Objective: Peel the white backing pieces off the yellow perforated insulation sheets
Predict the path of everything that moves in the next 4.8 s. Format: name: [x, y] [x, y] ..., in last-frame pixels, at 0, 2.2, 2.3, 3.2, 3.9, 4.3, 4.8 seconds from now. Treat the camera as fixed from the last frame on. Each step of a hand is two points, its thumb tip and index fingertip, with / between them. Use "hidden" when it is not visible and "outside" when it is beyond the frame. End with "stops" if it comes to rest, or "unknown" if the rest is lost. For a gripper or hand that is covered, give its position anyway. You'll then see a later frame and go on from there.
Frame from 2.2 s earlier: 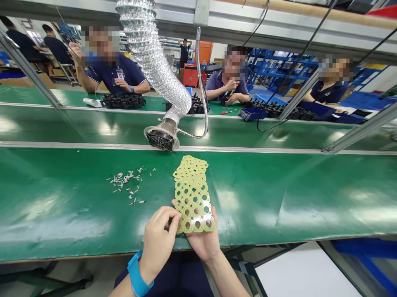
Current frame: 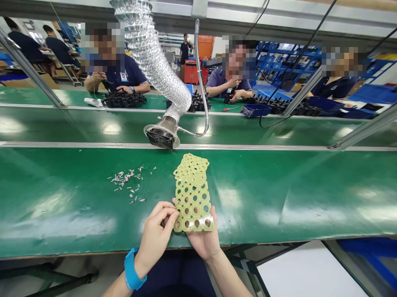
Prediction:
left hand: [177, 211]/[179, 219] [140, 193]/[145, 195] [140, 191]/[146, 193] [165, 205]/[165, 203] [178, 221]/[177, 231] stops

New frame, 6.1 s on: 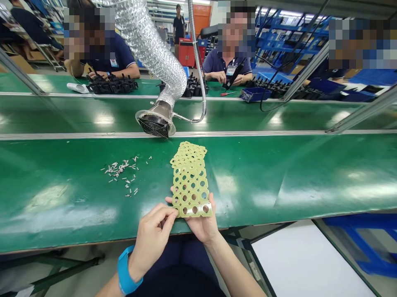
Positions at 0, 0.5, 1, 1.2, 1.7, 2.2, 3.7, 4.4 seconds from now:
left hand: [175, 212]/[177, 221] [175, 212]/[178, 219] [176, 211]/[177, 218] [176, 211]/[176, 219] [176, 200]/[178, 200] [175, 199]/[177, 205] [182, 171]/[183, 172] [179, 170]/[181, 174]
right hand: [210, 190]/[184, 183] [210, 188]/[183, 184] [210, 188]/[184, 183] [210, 188]/[184, 183] [209, 188]/[184, 184] [209, 188]/[184, 184] [207, 190]/[182, 186] [205, 193]/[178, 189]

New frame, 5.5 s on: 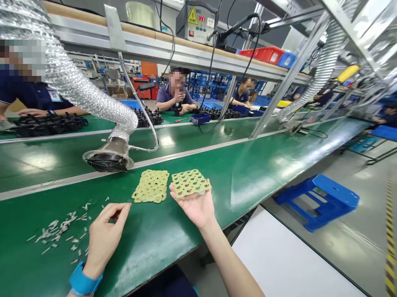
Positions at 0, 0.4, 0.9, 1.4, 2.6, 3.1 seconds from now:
yellow perforated sheet with green reverse: [190, 182] [203, 161] [204, 165] [204, 166] [206, 170] [206, 170]
left hand: [130, 206]/[129, 209] [133, 209]/[132, 213] [136, 212]/[136, 213] [136, 212]/[136, 214] [125, 220]/[126, 221] [64, 255]/[70, 255]
right hand: [207, 178]/[180, 179] [196, 170]/[210, 156] [199, 173]/[212, 158] [199, 174]/[211, 160] [150, 192]/[156, 166] [141, 202]/[148, 174]

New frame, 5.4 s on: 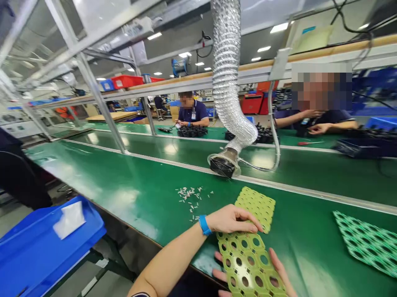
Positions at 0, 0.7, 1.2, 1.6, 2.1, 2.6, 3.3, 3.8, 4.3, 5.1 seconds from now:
yellow perforated sheet: [249, 266] [268, 266] [262, 263] [262, 264] [245, 235] [236, 216] [256, 208] [252, 201] [252, 205] [253, 202]
left hand: [262, 232]/[266, 233] [180, 197]/[180, 199] [183, 199]/[180, 203] [184, 197]/[182, 197] [244, 188]/[244, 192] [222, 174]/[222, 175] [251, 203]/[248, 205] [270, 219]/[266, 225] [270, 220]/[263, 225] [265, 220]/[266, 228]
right hand: [258, 251]/[226, 250] [303, 259]/[253, 238] [298, 257]/[242, 236] [293, 254]/[242, 234] [260, 212]/[221, 216] [254, 204]/[219, 211] [275, 205]/[245, 205] [268, 205]/[248, 196] [266, 207]/[247, 201] [270, 206]/[239, 205]

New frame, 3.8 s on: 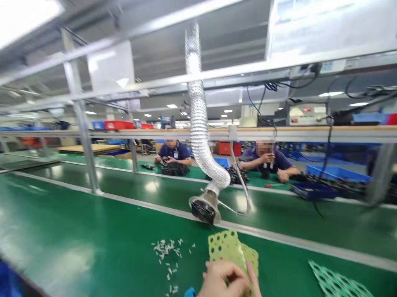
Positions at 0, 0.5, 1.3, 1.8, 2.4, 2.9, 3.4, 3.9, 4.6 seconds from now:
left hand: [246, 280]/[244, 289] [246, 280]/[242, 290] [242, 281]/[245, 294] [241, 282]/[244, 295] [241, 282]/[243, 294] [240, 284]/[241, 296] [241, 284]/[243, 296] [237, 276]/[240, 290] [237, 274]/[239, 291]
right hand: [244, 260]/[226, 249] [241, 263]/[224, 255] [246, 261]/[217, 262] [248, 262]/[215, 260] [247, 262]/[212, 260] [249, 263]/[214, 260] [249, 263]/[216, 264] [245, 259]/[225, 258] [246, 261]/[230, 260]

